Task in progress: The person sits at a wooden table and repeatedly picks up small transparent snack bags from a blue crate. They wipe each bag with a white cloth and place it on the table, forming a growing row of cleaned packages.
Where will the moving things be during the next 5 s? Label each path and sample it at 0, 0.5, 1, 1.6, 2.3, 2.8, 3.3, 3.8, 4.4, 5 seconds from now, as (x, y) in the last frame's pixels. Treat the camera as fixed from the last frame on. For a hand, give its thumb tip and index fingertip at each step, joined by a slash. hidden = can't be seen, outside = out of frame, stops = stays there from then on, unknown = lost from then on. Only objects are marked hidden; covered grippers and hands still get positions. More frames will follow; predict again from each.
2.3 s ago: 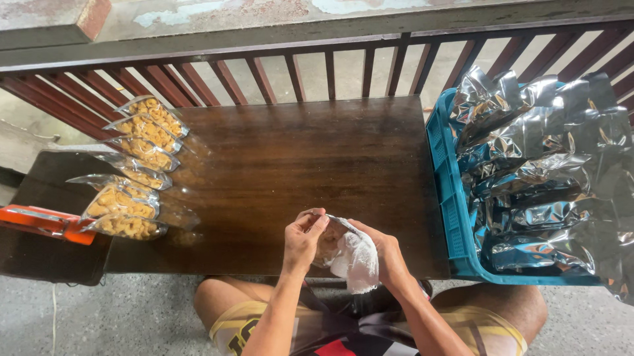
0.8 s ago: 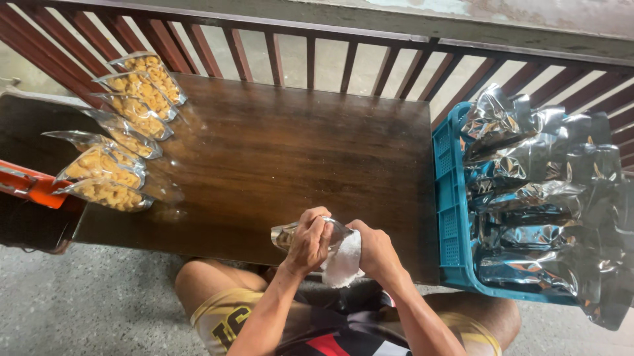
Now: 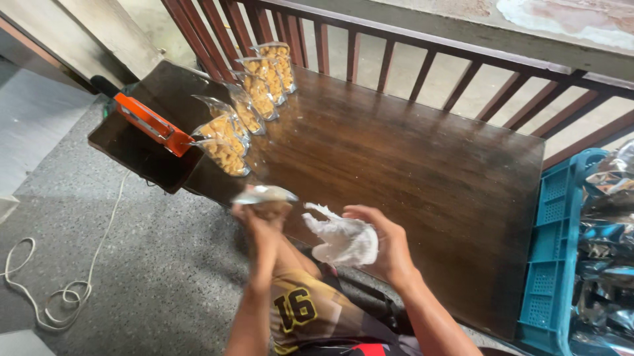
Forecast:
white cloth: (344, 239) (490, 264) outside outside (490, 248) (456, 259) (437, 289) (449, 261) (451, 283) (449, 282)
clear foil-backed snack bag: (265, 203) (204, 166) (210, 172) stops
clear foil-backed snack bag: hidden hidden hidden outside (495, 212) (449, 217) (432, 247) (410, 250) (422, 242) (426, 238)
left hand: (289, 206)/(252, 193) (233, 172)/(209, 158) (534, 239)/(536, 229) outside (507, 249)/(514, 232) (459, 239)/(461, 237) (461, 261)/(451, 230) (427, 262)/(422, 236) (439, 230)/(424, 212) (436, 225)/(432, 226)
right hand: (344, 255)/(356, 214) (508, 245)/(503, 232) outside outside (471, 245)/(500, 228) (447, 243)/(477, 225) (436, 277)/(428, 252) (438, 262)/(432, 244) (452, 260)/(449, 243) (444, 270)/(456, 239)

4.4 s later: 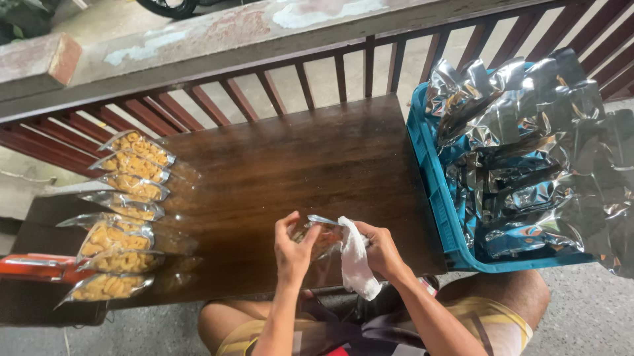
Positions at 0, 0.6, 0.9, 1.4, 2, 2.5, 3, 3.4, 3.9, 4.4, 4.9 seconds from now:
white cloth: (357, 261) (350, 263) (347, 265) (334, 265) (330, 267) (303, 227) (187, 132) (178, 136) (171, 114) (359, 196) (598, 272)
clear foil-backed snack bag: (321, 239) (323, 234) (306, 247) (296, 258) (289, 268) (278, 217) (167, 121) (153, 124) (158, 128) stops
left hand: (320, 224)/(304, 216) (322, 220)/(322, 222) (332, 229)/(324, 230) (319, 229)/(317, 234) (321, 237)/(315, 244) (244, 215)/(250, 214) (223, 210)/(232, 230) (203, 219)/(212, 240) (204, 213)/(214, 230) (318, 197)/(324, 216) (520, 208)/(551, 206)
right hand: (347, 241)/(340, 228) (342, 255)/(338, 224) (344, 249)/(339, 228) (339, 254)/(326, 231) (339, 249)/(332, 239) (299, 199)/(288, 184) (181, 104)/(177, 100) (164, 108)/(164, 103) (180, 98)/(170, 91) (364, 177)/(355, 174) outside/(623, 218)

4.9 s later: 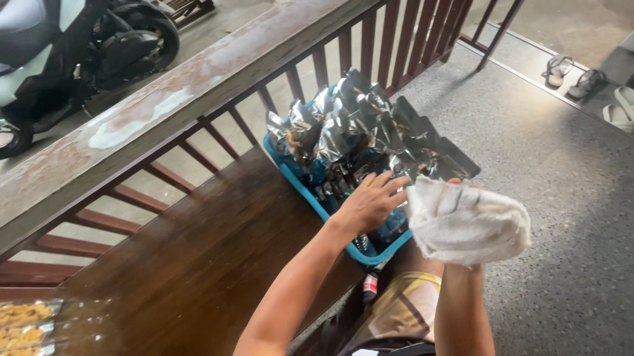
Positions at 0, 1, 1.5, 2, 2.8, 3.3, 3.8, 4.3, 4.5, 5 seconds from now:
white cloth: (466, 223) (251, 273) (261, 306) (286, 341) (291, 311) (288, 306) (283, 315) (283, 312) (277, 311) (239, 309)
clear foil-backed snack bag: hidden (203, 300) (188, 323) (196, 341) (223, 333) (213, 316) (205, 322) (199, 335) (188, 339) (132, 331)
left hand: (391, 201)/(409, 189) (240, 282)/(240, 265) (233, 314)/(235, 302) (238, 317)/(221, 303) (273, 310)/(253, 303) (252, 285)/(249, 287) (252, 285)/(250, 287) (243, 293)/(242, 293) (240, 295)/(238, 294) (205, 310)/(170, 316)
right hand: (471, 181)/(460, 174) (256, 278)/(247, 252) (244, 289)/(237, 280) (272, 323)/(259, 320) (271, 301)/(259, 294) (277, 298)/(260, 276) (271, 305)/(258, 283) (269, 297)/(263, 287) (264, 294)/(262, 286) (241, 311)/(230, 290)

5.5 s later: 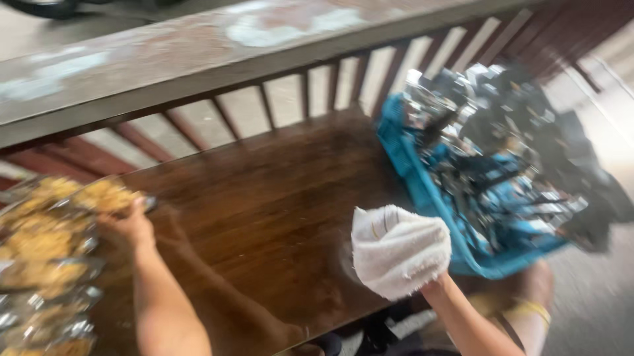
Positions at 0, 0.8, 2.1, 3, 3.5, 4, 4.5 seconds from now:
white cloth: (399, 250) (474, 239) (368, 272) (376, 297) (370, 287) (370, 280) (369, 287)
clear foil-backed snack bag: hidden hidden outside outside (413, 344) (394, 309) (395, 319)
left hand: (137, 202)/(106, 207) (454, 127)/(472, 120) (351, 275)/(351, 278) (347, 286)/(305, 261) (352, 299)/(320, 283) (341, 263)/(306, 255) (329, 257)/(331, 260)
right hand: (388, 244)/(388, 227) (479, 220)/(470, 201) (364, 239)/(357, 218) (370, 282)/(352, 260) (360, 283)/(346, 273) (361, 271)/(353, 255) (364, 282)/(350, 265)

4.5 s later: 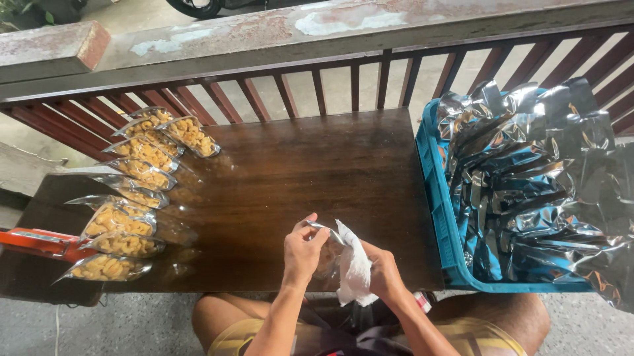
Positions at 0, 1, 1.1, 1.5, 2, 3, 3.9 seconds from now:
white cloth: (354, 267) (347, 267) (349, 270) (329, 269) (367, 251) (465, 266) (343, 227)
clear foil-backed snack bag: (326, 250) (292, 251) (296, 252) (264, 251) (171, 164) (192, 162) (192, 162)
clear foil-backed snack bag: (455, 114) (455, 114) (455, 114) (455, 114) (455, 114) (429, 112) (354, 222)
left hand: (326, 230)/(328, 235) (330, 236)/(329, 232) (323, 236)/(323, 233) (310, 260)/(281, 242) (195, 169)/(165, 171) (429, 109)/(429, 106) (346, 227)/(345, 203)
right hand: (350, 261)/(342, 243) (347, 250)/(344, 240) (349, 253)/(348, 244) (323, 254)/(319, 247) (397, 237)/(385, 225) (470, 252)/(459, 242) (342, 236)/(352, 206)

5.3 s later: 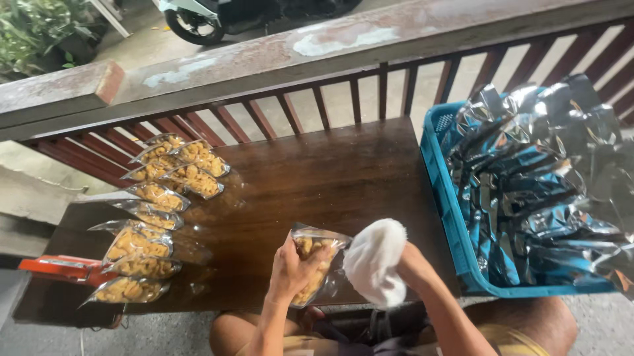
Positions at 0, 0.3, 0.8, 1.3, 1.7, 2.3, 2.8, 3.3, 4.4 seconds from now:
white cloth: (376, 261) (338, 258) (362, 259) (365, 263) (366, 270) stops
clear foil-backed snack bag: (314, 259) (319, 255) (338, 243) (342, 259) (336, 249) (330, 255) (336, 248) (328, 255) (333, 255)
left hand: (331, 242)/(317, 230) (342, 257)/(331, 236) (355, 254)/(344, 232) (342, 238)/(344, 234) (341, 222)/(339, 221) (339, 229)/(339, 225) (339, 227)/(338, 222) (355, 230)/(347, 227) (347, 226)/(342, 230)
right hand: (374, 247)/(366, 237) (344, 252)/(339, 240) (362, 248)/(355, 233) (370, 250)/(366, 238) (378, 257)/(372, 239) (375, 258)/(369, 237) (373, 257)/(368, 233) (375, 256)/(367, 229) (366, 252)/(363, 236)

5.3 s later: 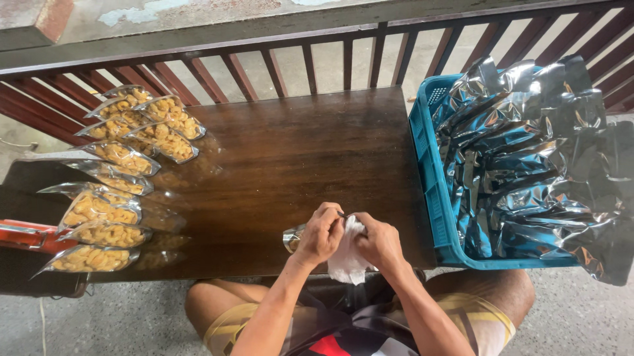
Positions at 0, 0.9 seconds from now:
white cloth: (348, 252) (334, 253)
left hand: (339, 219)/(339, 216) (311, 244)/(288, 209)
right hand: (358, 232)/(352, 213) (336, 233)/(331, 221)

